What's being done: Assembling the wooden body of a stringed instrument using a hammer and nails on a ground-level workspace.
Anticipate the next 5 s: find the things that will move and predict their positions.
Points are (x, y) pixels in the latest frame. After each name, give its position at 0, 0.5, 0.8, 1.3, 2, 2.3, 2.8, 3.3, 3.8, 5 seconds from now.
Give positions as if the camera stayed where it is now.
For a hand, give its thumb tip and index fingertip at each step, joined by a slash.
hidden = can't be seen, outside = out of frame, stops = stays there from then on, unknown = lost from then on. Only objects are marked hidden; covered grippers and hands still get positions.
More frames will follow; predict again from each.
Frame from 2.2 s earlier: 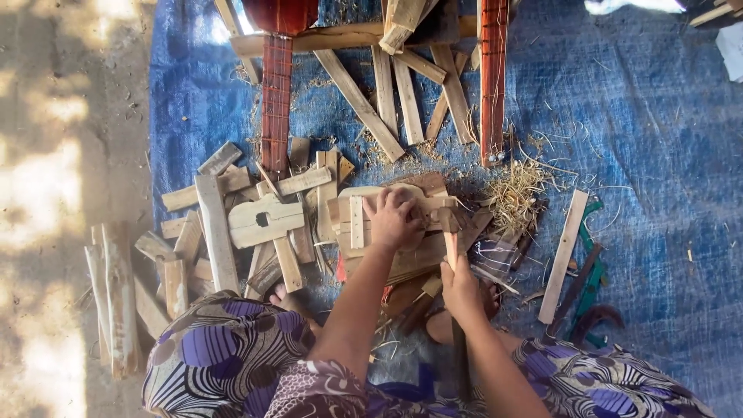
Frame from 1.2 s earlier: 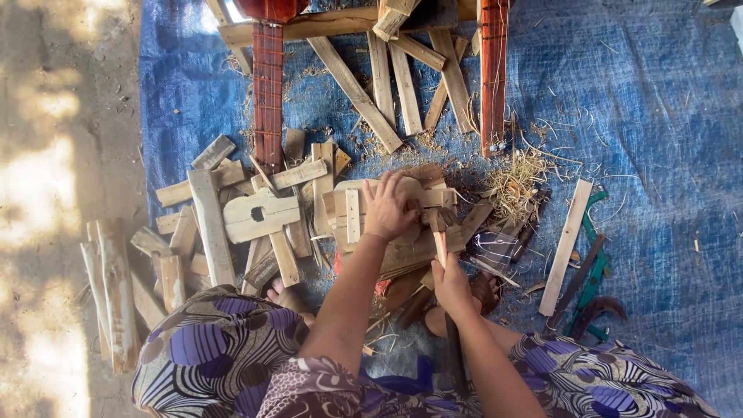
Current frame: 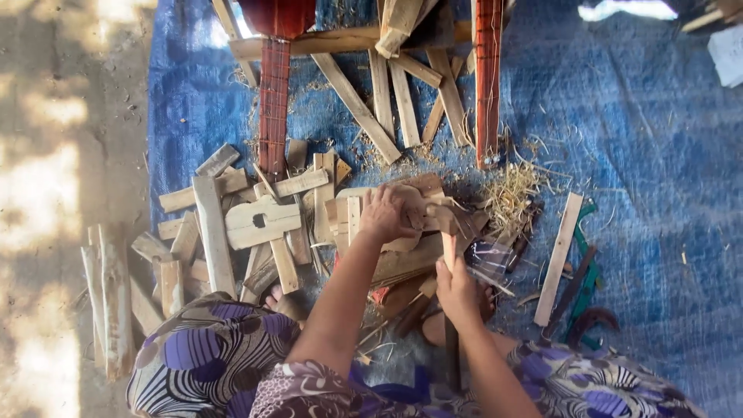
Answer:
claw hammer: (450, 284) (519, 261) (513, 255) (471, 209) (422, 187) (410, 192) (368, 222) (445, 173) (491, 213) (524, 251)
guitar-shaped wooden panel with braces: (389, 217) (392, 215) (397, 218) (415, 253) (417, 248) (417, 247) (427, 243) (426, 241) (427, 233) (425, 235)
left hand: (417, 239)/(401, 199) (386, 206)/(368, 183) (377, 193)/(373, 195) (397, 240)/(382, 229) (397, 225)/(389, 203) (414, 244)/(397, 214) (418, 239)/(404, 212) (420, 243)/(403, 211) (419, 233)/(399, 203) (400, 211)/(399, 208)
right hand: (439, 264)/(445, 267) (508, 287)/(487, 246) (481, 255)/(499, 247) (462, 184)/(463, 203) (401, 167)/(411, 185) (386, 175)/(396, 190) (352, 220)/(362, 218) (431, 148)/(434, 164) (491, 185)/(482, 211) (534, 224)/(516, 243)

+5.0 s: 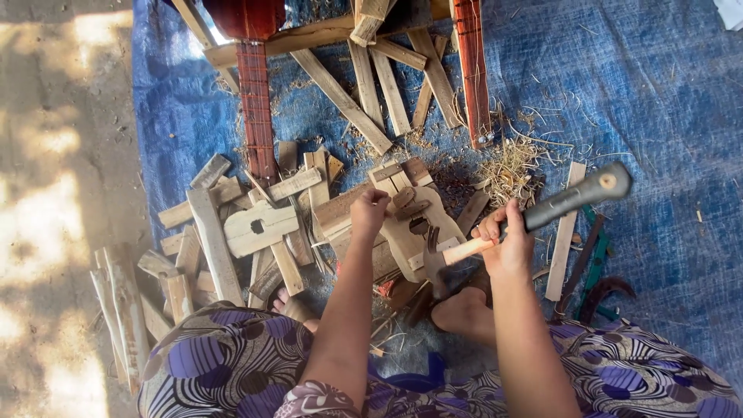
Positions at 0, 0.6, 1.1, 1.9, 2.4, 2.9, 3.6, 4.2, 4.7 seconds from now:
claw hammer: (511, 228) (502, 235) (490, 241) (459, 290) (436, 266) (435, 265) (440, 268) (446, 261) (446, 253)
left hand: (388, 201)/(387, 198) (397, 202)/(397, 200) (397, 200)/(396, 199) (397, 202)/(393, 200) (398, 204)/(395, 198) (394, 208)/(393, 197) (401, 226)/(393, 206) (401, 223)/(392, 202) (402, 219)/(396, 199)
right hand: (518, 200)/(501, 220) (523, 213)/(496, 222) (467, 243)/(471, 225) (452, 288)/(450, 247) (424, 261)/(426, 226) (426, 260)/(426, 230) (434, 257)/(436, 230) (437, 259)/(446, 230) (438, 260)/(445, 233)

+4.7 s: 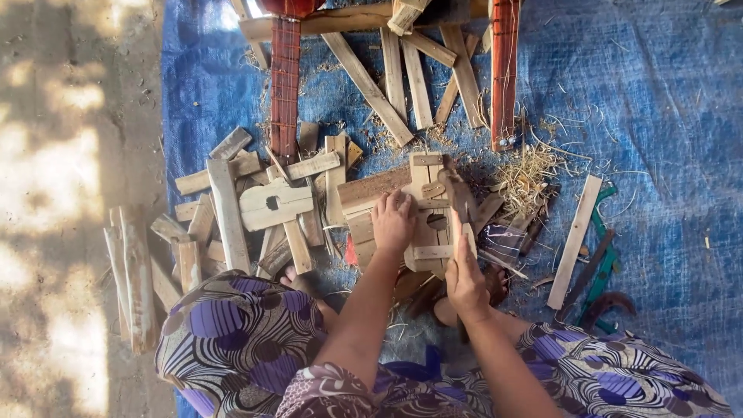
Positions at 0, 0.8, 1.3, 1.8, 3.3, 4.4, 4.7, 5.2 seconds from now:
claw hammer: (459, 255) (466, 268) (457, 266) (452, 269) (439, 256) (579, 296) (572, 298) (568, 304)
guitar-shaped wooden panel with braces: (434, 219) (437, 217) (404, 215) (401, 216) (397, 215) (413, 183) (425, 195) (417, 208)
left hand: (415, 219)/(410, 199) (416, 218)/(404, 221) (389, 195)/(386, 189) (425, 236)/(396, 193) (364, 204)/(338, 192) (395, 191)/(398, 177) (443, 229)/(446, 207) (427, 259)/(430, 220)
right hand: (449, 262)/(460, 236) (462, 259)/(477, 231) (453, 259)/(459, 230) (442, 261)/(446, 229) (431, 248)/(434, 222) (570, 300)/(603, 270) (570, 293)/(598, 265) (565, 296)/(590, 268)

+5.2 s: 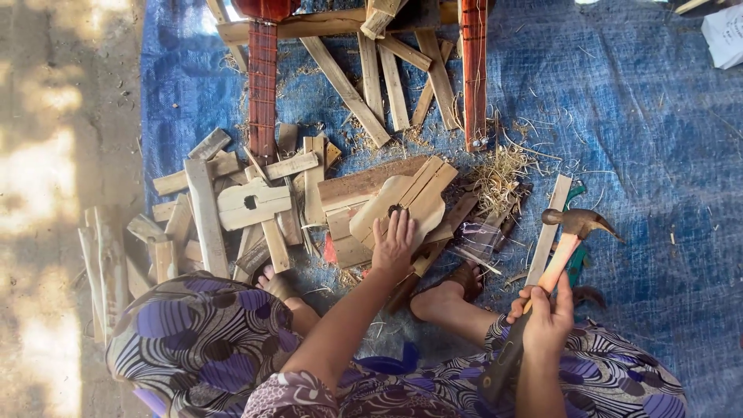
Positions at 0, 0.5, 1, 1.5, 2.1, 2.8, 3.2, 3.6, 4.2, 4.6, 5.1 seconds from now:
claw hammer: (540, 300) (534, 297) (520, 299) (523, 292) (514, 283) (519, 302) (511, 289) (511, 290) (506, 291) (503, 279) (520, 295)
guitar-shaped wooden panel with braces: (399, 206) (405, 196) (389, 220) (409, 204) (410, 213) stops
pale guitar-shaped wooden cutout: (253, 202) (253, 202) (253, 202) (253, 202) (245, 214) (248, 251) (244, 259) (272, 249) stops
yellowish wooden slat: (315, 180) (315, 180) (315, 180) (315, 180) (315, 180) (315, 180) (299, 187) (328, 182) stops
short pale wooden slat: (271, 229) (271, 229) (271, 229) (271, 229) (271, 229) (256, 202) (272, 194) stops
left hand: (409, 256)/(411, 218) (419, 229)/(419, 196) (361, 216)/(362, 216) (384, 191)/(377, 180) (288, 203)/(284, 206) (289, 222)/(284, 220) (308, 210)/(283, 219) (277, 185)/(273, 185) outside outside (285, 227)/(285, 212)
right hand: (537, 291)/(562, 265) (533, 289)/(554, 265) (518, 290)/(538, 268) (519, 286)/(533, 264) (515, 272)/(512, 268) (518, 284)/(524, 274) (510, 272)/(513, 264) (511, 280)/(507, 276) (494, 283)/(482, 275) (502, 279)/(492, 269) (520, 283)/(518, 274)

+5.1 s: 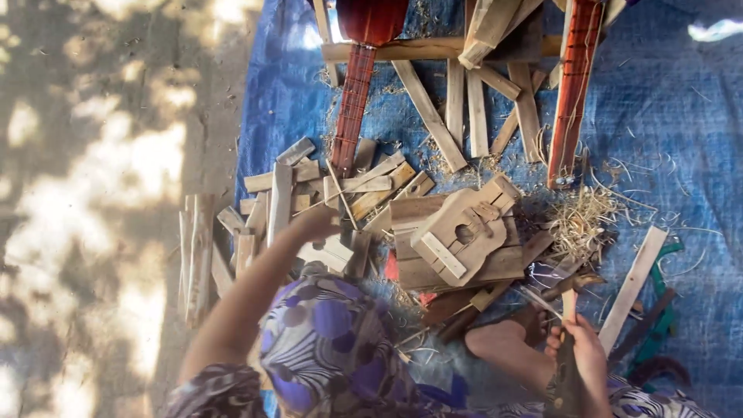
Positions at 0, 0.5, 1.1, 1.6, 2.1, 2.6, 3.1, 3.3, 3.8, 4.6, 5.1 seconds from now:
claw hammer: (568, 337) (563, 341) (556, 337) (548, 345) (545, 350) (545, 348) (587, 357) (599, 337) (565, 317) (550, 315) (550, 315)
thin bamboo stick: (341, 194) (322, 199) hidden hidden (321, 176) outside hidden hidden hidden hidden hidden
left hand: (337, 232)/(339, 218) (349, 227)/(348, 222) (328, 214)/(328, 212) (315, 223)/(315, 213) (332, 224)/(327, 220) outside/(375, 0) (451, 159)/(454, 148) (417, 180)/(403, 177) (408, 217)/(386, 223) (394, 222)/(376, 229) (403, 223)/(378, 218)
right hand: (569, 325)/(568, 315) (565, 332)/(559, 323) (557, 332)/(547, 323) (548, 331)/(540, 318) (545, 334)/(536, 325) (544, 335)/(538, 323) (577, 342)/(601, 334) (587, 326)/(617, 319) (546, 304)/(566, 308) (531, 229)/(531, 230) (516, 226)/(516, 214)

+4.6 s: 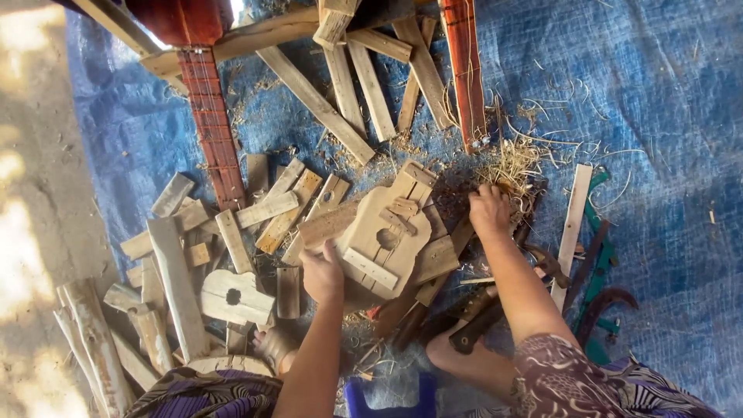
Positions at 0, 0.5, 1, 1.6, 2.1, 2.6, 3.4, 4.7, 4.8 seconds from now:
clear plastic bag of nails: (501, 246) (501, 246) (501, 246) (501, 246) (501, 246) (505, 246) (575, 245) (456, 292) (450, 305)
thin pale wooden strip: (316, 237) (312, 233) (320, 246) (332, 242) (330, 241) (331, 251) (506, 244) (283, 388) (281, 386)
left hand: (326, 240)/(310, 250) (338, 236)/(310, 237) (375, 251)/(368, 239) (386, 253)/(369, 243) (384, 254)/(368, 247) (395, 255)/(373, 246) (540, 301)/(513, 212) (407, 354)/(410, 324) (409, 352)/(414, 326)
right hand: (475, 199)/(475, 199) (453, 223)/(450, 208) (392, 230)/(390, 223) (468, 222)/(473, 217) (505, 246)/(527, 238) (527, 240)/(529, 234) (708, 282)/(705, 272) (447, 340)/(435, 327) (433, 377)/(416, 355)

